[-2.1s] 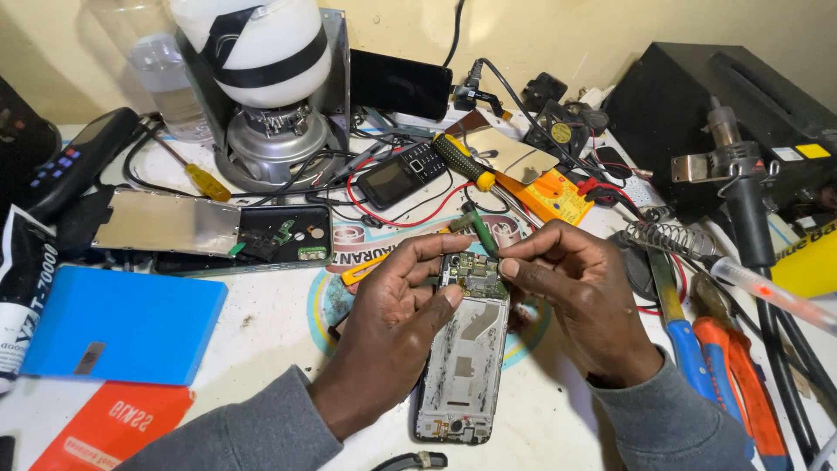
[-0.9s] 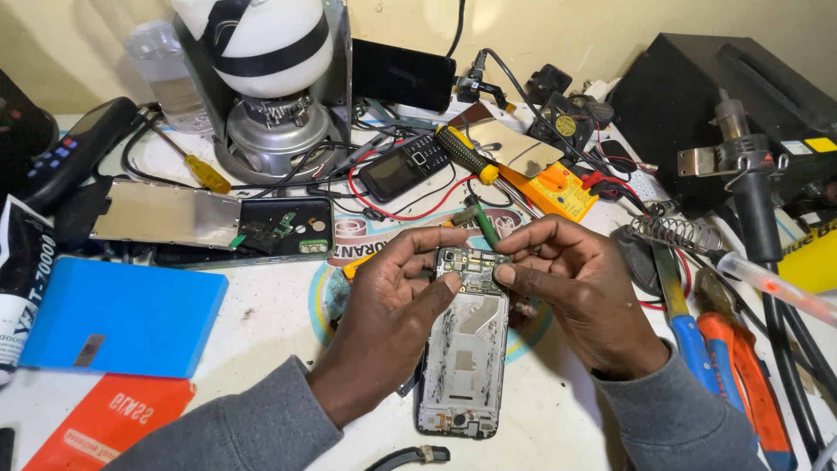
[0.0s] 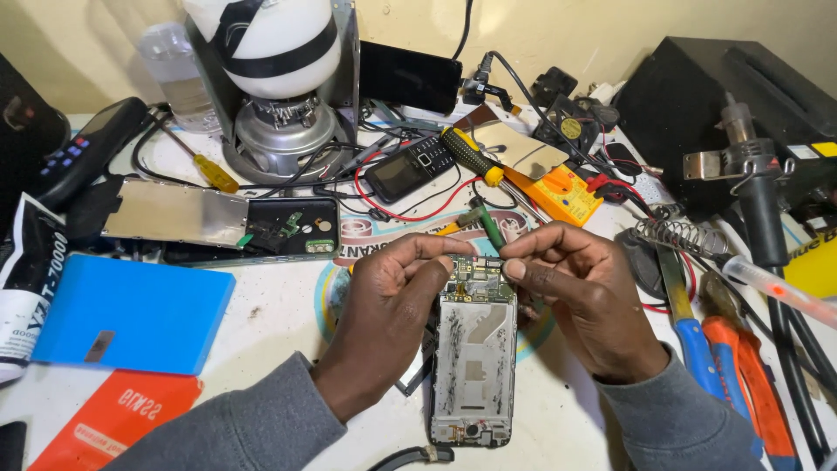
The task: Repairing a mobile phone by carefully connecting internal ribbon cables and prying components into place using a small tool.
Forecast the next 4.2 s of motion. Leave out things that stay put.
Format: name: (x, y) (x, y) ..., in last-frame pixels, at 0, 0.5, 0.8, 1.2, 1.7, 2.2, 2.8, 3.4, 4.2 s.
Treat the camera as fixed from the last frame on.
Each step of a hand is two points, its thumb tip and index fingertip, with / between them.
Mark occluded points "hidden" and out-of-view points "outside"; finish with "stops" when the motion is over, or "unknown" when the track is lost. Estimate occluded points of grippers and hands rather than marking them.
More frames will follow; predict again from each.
opened phone chassis with circuit board: (473, 352) (479, 334) (487, 339) (485, 342) (475, 334) (467, 331) (463, 323) (464, 325) (468, 328)
small green screwdriver: (490, 228) (489, 220) (492, 224) (495, 224) (498, 234) (568, 199) (562, 242) (557, 248) (570, 255)
left hand: (445, 260)/(476, 255) (473, 269)/(482, 258) (477, 272)/(483, 265) (485, 276)/(499, 265) (463, 262)/(461, 275) (456, 260)/(425, 290) (444, 252)/(449, 259) (444, 255)/(438, 274) (451, 258)/(448, 269)
right hand: (509, 270)/(509, 257) (521, 242)/(503, 237) (509, 255)/(505, 240) (519, 250)/(506, 243) (549, 222)/(545, 216) (556, 215)/(573, 206) (539, 244)/(554, 235) (523, 255)/(543, 240) (522, 265)/(557, 254)

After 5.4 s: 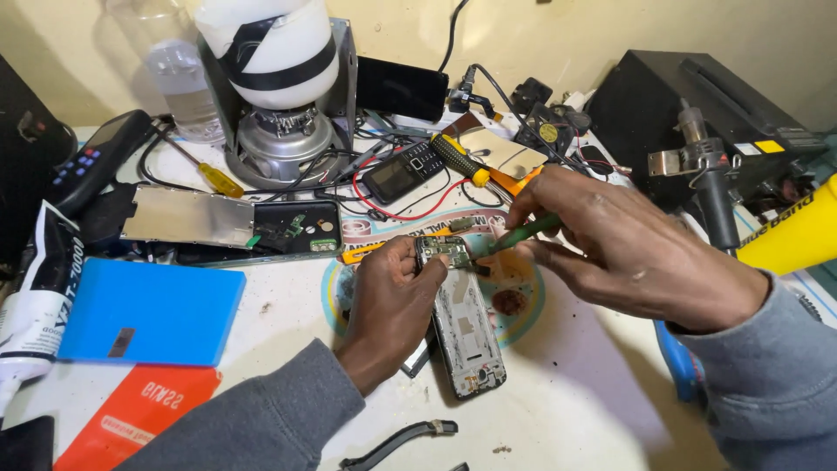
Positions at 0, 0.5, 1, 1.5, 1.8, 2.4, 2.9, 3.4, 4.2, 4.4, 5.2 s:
opened phone chassis with circuit board: (462, 317) (462, 318) (463, 309) (465, 304) (468, 304) (477, 296) (476, 310) stops
small green screwdriver: (521, 234) (523, 227) (534, 224) (556, 199) (549, 199) (510, 217) (502, 218) stops
white smartphone with round camera: hidden hidden hidden hidden hidden hidden outside outside (254, 254) (294, 264) (277, 243)
left hand: (444, 255)/(413, 234) (446, 255)/(425, 240) (442, 249)/(445, 253) (445, 240)/(440, 252) (430, 234)/(450, 253) (436, 224)/(439, 209) outside outside (248, 158)/(330, 213) (262, 161)/(351, 219) (247, 148)/(327, 202)
right hand: (522, 250)/(516, 228) (502, 241)/(511, 236) (501, 238)/(508, 236) (554, 219)/(558, 199) (514, 221)/(509, 208) (486, 228)/(470, 233) (481, 238)/(474, 241) (482, 242)/(472, 237) (484, 241)/(474, 242) stops

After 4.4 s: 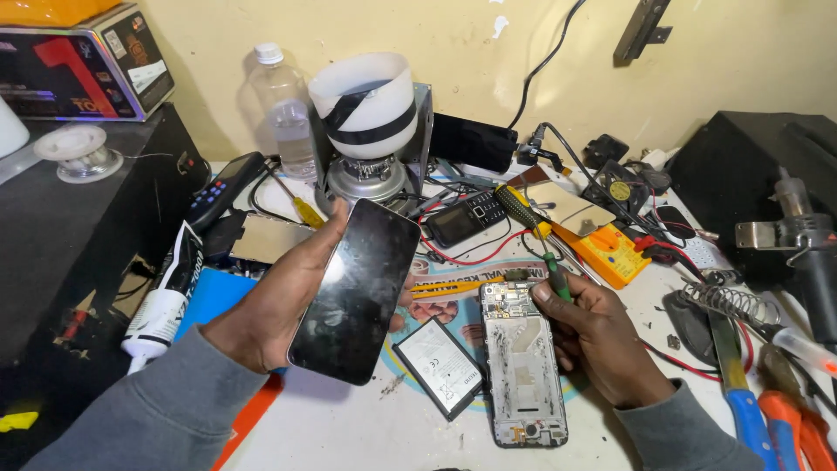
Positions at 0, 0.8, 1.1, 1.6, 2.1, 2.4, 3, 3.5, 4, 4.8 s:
white smartphone with round camera: (356, 292) (345, 273) (345, 275) (344, 274) (342, 270) (341, 269) (339, 267) (341, 265) (268, 214) (9, 239)
left hand: (343, 203)/(410, 256) (333, 193)/(391, 240) (332, 191)/(395, 248) (337, 193)/(393, 243) (334, 190)/(389, 234) (333, 191)/(389, 231) (334, 188)/(391, 229) (335, 183)/(388, 224) (268, 126)/(332, 198) (106, 194)/(19, 170)

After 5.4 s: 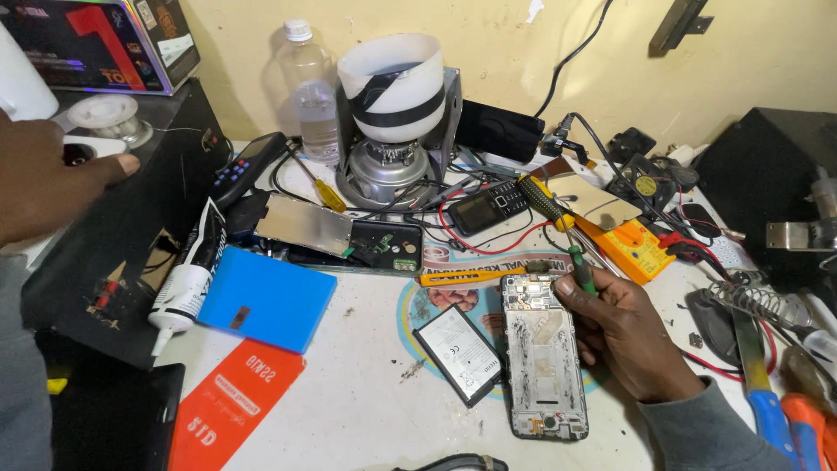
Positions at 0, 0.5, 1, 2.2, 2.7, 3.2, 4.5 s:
opened phone chassis with circuit board: (543, 355) (542, 348) (543, 344) (516, 369) (519, 370) (518, 373) (528, 385)
small green screwdriver: (581, 268) (586, 267) (588, 263) (554, 280) (556, 281) (567, 267) (574, 283)
right hand: (558, 283)/(542, 276) (545, 275)/(548, 286) (565, 276)/(558, 282) (525, 310)/(516, 292) (525, 308)/(517, 285) (559, 287)/(541, 288) (541, 309)/(554, 312)

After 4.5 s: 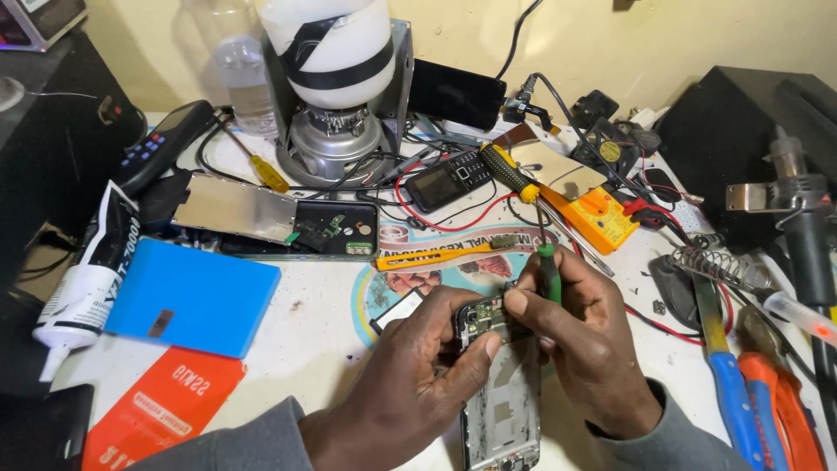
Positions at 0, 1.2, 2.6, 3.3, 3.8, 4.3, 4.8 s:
opened phone chassis with circuit board: (500, 385) (495, 375) (497, 407) (329, 261) (329, 263) (383, 336) (429, 437)
small green screwdriver: (548, 268) (547, 249) (596, 262) (538, 280) (552, 337) (552, 337) hidden
flat phone battery: (400, 317) (400, 317) (400, 317) (400, 317) (415, 357) (508, 268) (497, 311)
left hand: (496, 339)/(509, 294) (479, 329)/(501, 297) (471, 319)/(468, 332) (341, 205)/(338, 191) (346, 206)/(337, 204) (417, 281)/(413, 240) (487, 310)/(494, 282)
right hand: (511, 296)/(525, 298) (530, 262)/(496, 258) (562, 249)/(583, 235) (524, 285)/(544, 283) (461, 384)/(447, 367) (564, 259)/(571, 241) (535, 268)/(530, 257)

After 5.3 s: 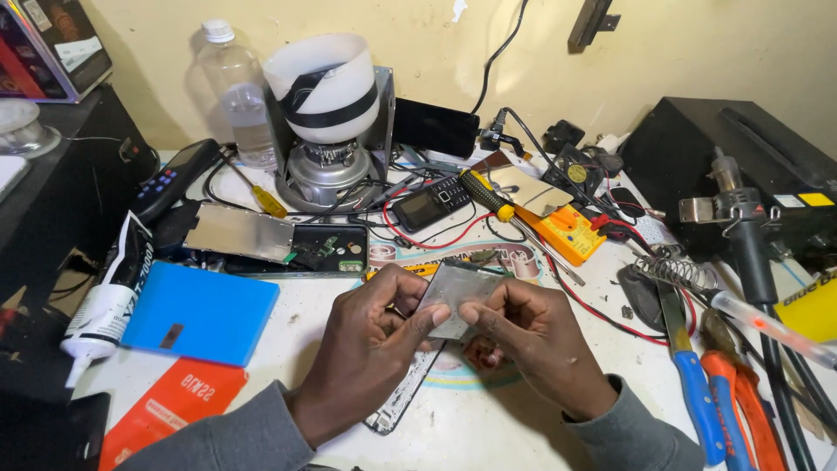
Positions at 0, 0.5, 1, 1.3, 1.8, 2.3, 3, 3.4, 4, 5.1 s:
opened phone chassis with circuit board: (407, 381) (407, 381) (407, 381) (407, 381) (407, 359) (414, 319) (431, 302) (427, 305) (428, 305) (443, 301)
flat phone battery: (458, 301) (465, 316) (465, 325) (440, 289) (526, 274) (526, 267) (466, 298) (456, 303) (447, 312) (448, 306)
left hand: (445, 308)/(435, 310) (456, 322)/(446, 327) (446, 315)/(472, 317) (428, 290)/(415, 275) (430, 382)/(396, 305) (414, 288)/(411, 291) (421, 286)/(450, 263) (417, 284)/(449, 266) (440, 349)/(444, 270) (438, 340)/(443, 282)
right hand: (465, 310)/(489, 333) (477, 314)/(483, 315) (488, 318)/(476, 303) (501, 286)/(459, 289) (551, 251)/(540, 253) (527, 268)/(558, 236) (476, 299)/(503, 270) (469, 305)/(488, 273) (463, 313)/(492, 284) (513, 274)/(519, 260)

